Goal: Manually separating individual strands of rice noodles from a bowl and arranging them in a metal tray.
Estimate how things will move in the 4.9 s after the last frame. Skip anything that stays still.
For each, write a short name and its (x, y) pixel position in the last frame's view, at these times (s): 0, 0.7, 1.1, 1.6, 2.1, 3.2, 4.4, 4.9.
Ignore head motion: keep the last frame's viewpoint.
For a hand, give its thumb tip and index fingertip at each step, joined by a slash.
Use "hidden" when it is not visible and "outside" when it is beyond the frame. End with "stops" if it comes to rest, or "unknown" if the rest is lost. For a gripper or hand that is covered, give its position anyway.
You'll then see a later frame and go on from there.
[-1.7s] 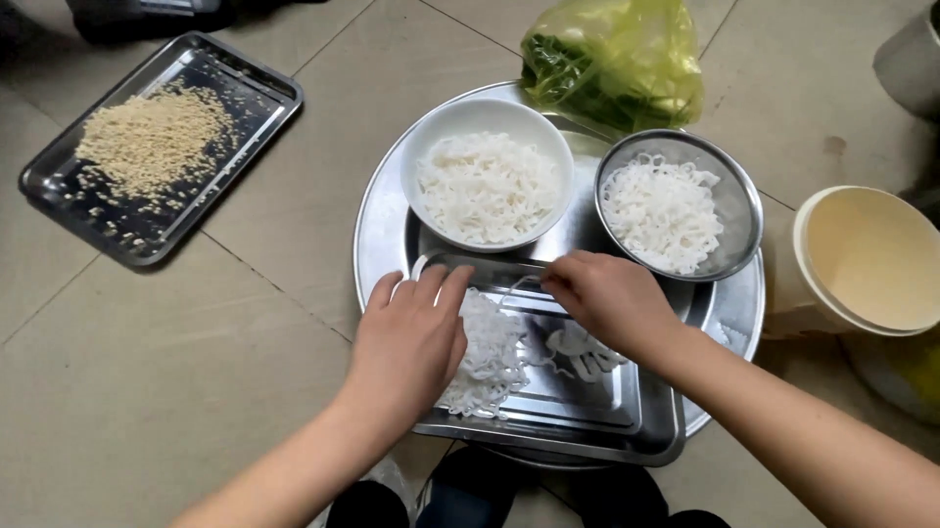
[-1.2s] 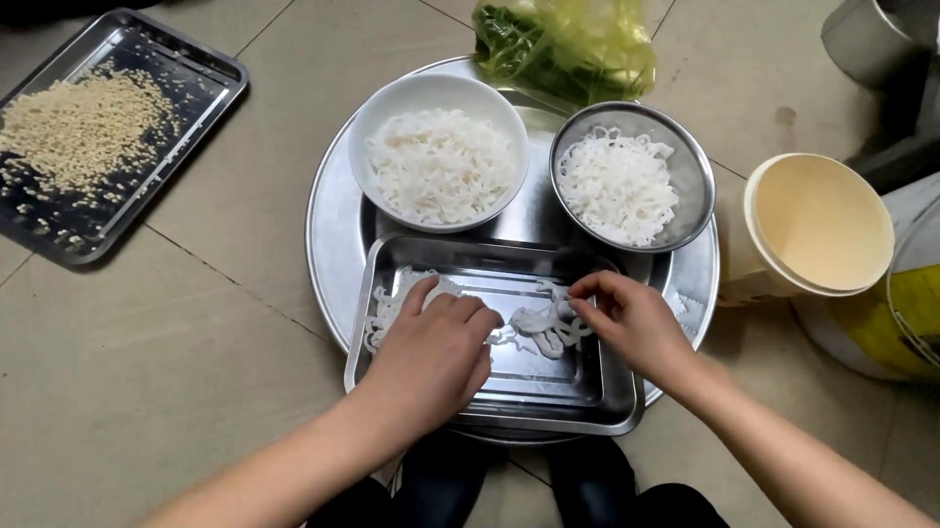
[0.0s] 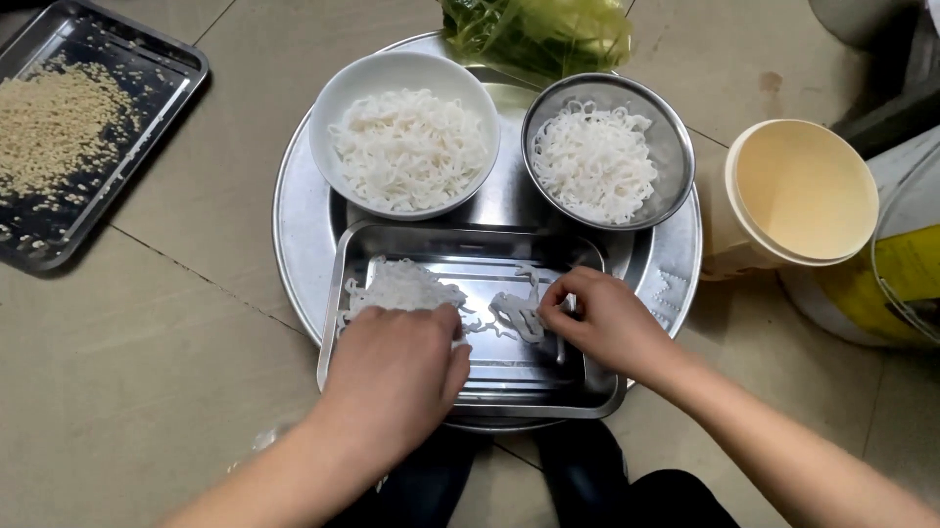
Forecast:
tangled white rice noodle strands: (520, 312) (599, 338) (591, 307) (580, 322) (573, 333) (399, 281) (483, 338) (517, 353)
left hand: (460, 347)/(449, 350) (509, 353)/(526, 334) (540, 335)/(550, 310) (579, 342)/(567, 347) (568, 357)/(555, 363) (10, 170)/(33, 196) (450, 333)/(431, 344) (500, 375)/(485, 382)
right hand: (544, 312)/(549, 318) (645, 331)/(641, 319) (630, 314)/(628, 296) (601, 337)/(588, 297) (593, 343)/(589, 295) (628, 352)/(620, 342) (660, 273)/(642, 267) unknown

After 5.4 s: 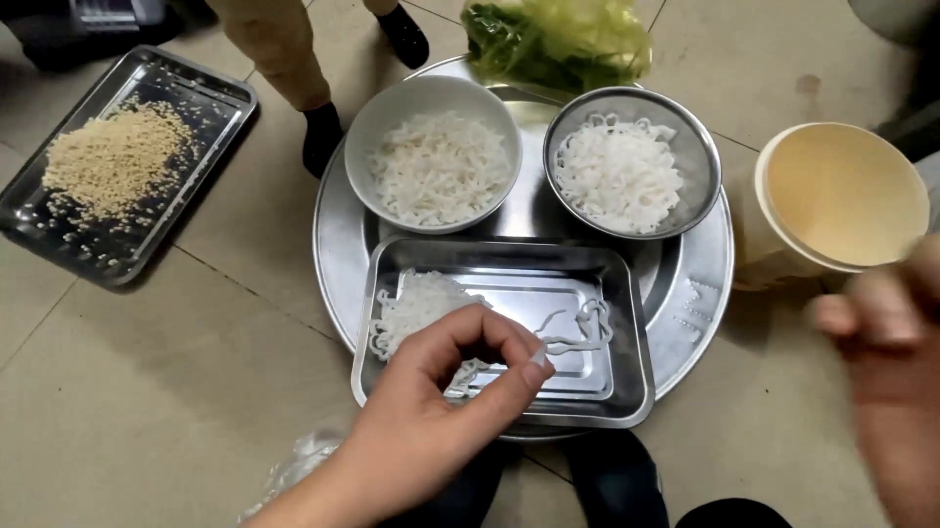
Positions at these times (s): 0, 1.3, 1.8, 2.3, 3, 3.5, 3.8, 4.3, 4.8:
tangled white rice noodle strands: (555, 349) (518, 307) (496, 331) (518, 335) (405, 301) (269, 241) (461, 300) (586, 333) (579, 342)
left hand: (535, 367)/(520, 376) (275, 279)/(289, 288) (293, 270)/(303, 275) (531, 354)/(520, 336) (300, 268)/(281, 252) (209, 256)/(185, 217) (408, 287)/(421, 280) (424, 301)/(451, 288) (573, 378)/(567, 356)

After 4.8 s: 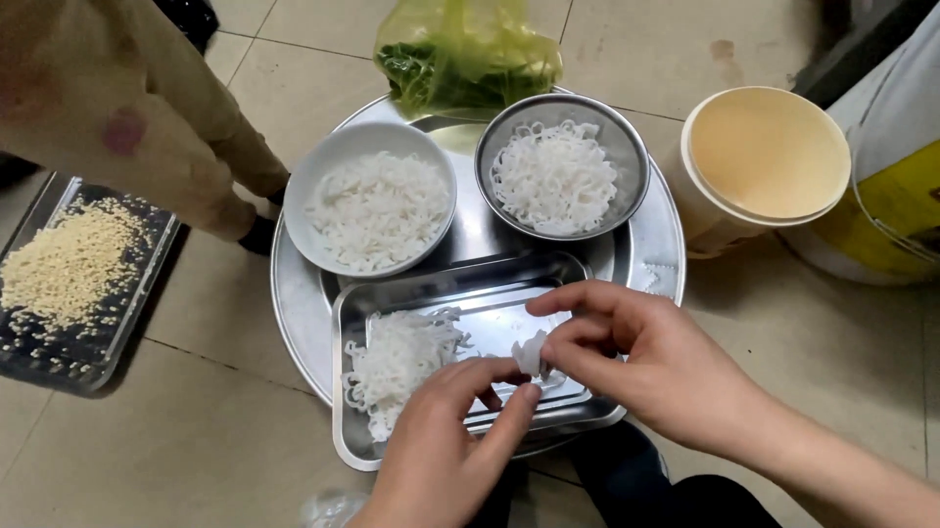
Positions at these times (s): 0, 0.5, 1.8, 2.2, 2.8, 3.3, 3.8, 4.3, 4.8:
tangled white rice noodle strands: (533, 356) (548, 373) (310, 343) (306, 370) (494, 362) (504, 373) (510, 380) (449, 334) (437, 357)
left hand: (532, 394)/(527, 371) (512, 375)/(527, 376) outside/(10, 278) unknown
right hand: (547, 346)/(529, 317) (555, 347)/(535, 333) (604, 368)/(598, 363) (579, 381)/(588, 364) (509, 376)/(499, 384) (515, 377)/(515, 399) (519, 386)/(520, 399) (650, 328)/(646, 327) (783, 272)/(789, 275)

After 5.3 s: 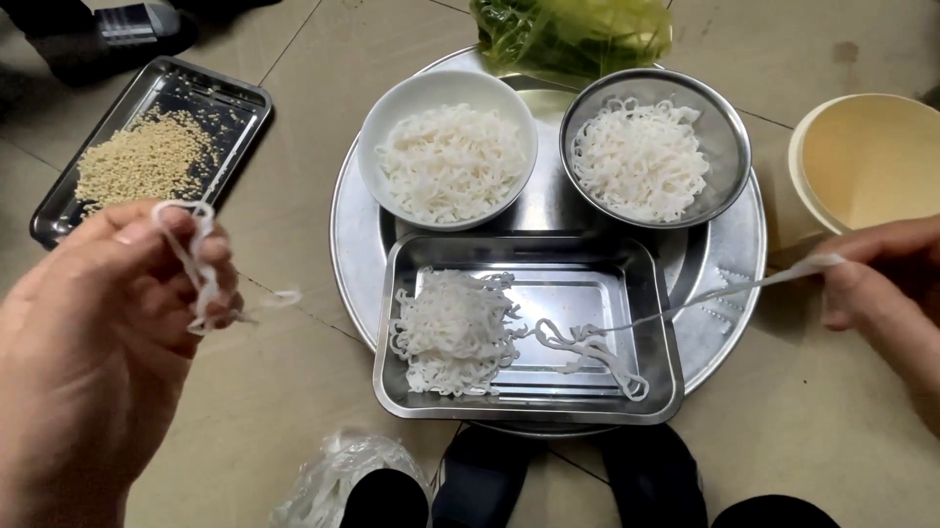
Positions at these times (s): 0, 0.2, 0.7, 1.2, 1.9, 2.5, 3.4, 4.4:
tangled white rice noodle strands: (617, 326) (590, 312) (485, 275) (340, 262) (554, 344) (594, 343) (600, 330) (595, 354)
left hand: (167, 227)/(188, 224) (381, 281)/(406, 201) (485, 282)/(513, 256) (216, 173)/(232, 111) (440, 296)/(441, 256) (537, 347)/(539, 293) (601, 362)/(601, 367) (542, 348)/(559, 363)
right hand: (836, 264)/(820, 263) (671, 274)/(655, 258) (566, 331)/(515, 257) (551, 373)/(545, 361) (592, 363)/(588, 359) (587, 324)/(575, 306) (611, 277)/(588, 254) (628, 344)/(625, 351)

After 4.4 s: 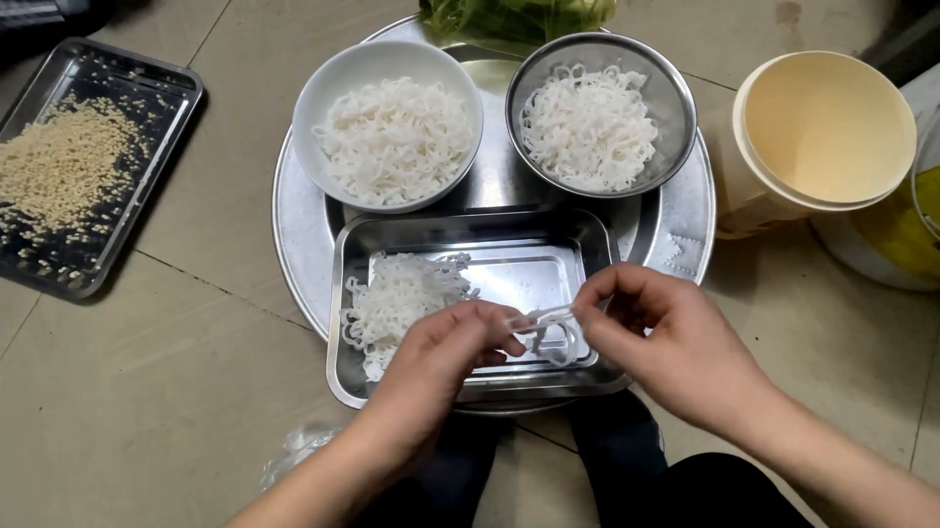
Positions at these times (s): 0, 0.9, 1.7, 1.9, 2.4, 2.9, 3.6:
tangled white rice noodle strands: (549, 326) (493, 276) (567, 305) (544, 308) (494, 308) (566, 283) (430, 275)
left hand: (495, 324)/(514, 338) (127, 260)/(107, 271) (405, 302)/(394, 295) (449, 312)/(443, 283) (468, 304)/(461, 299) (385, 276)/(391, 267) (363, 274)/(376, 275)
right hand: (582, 313)/(580, 321) (866, 200)/(852, 204) (617, 268)/(616, 246) (559, 278)/(549, 276) (507, 313)/(509, 308) (579, 281)/(570, 262) (447, 257)/(467, 257)

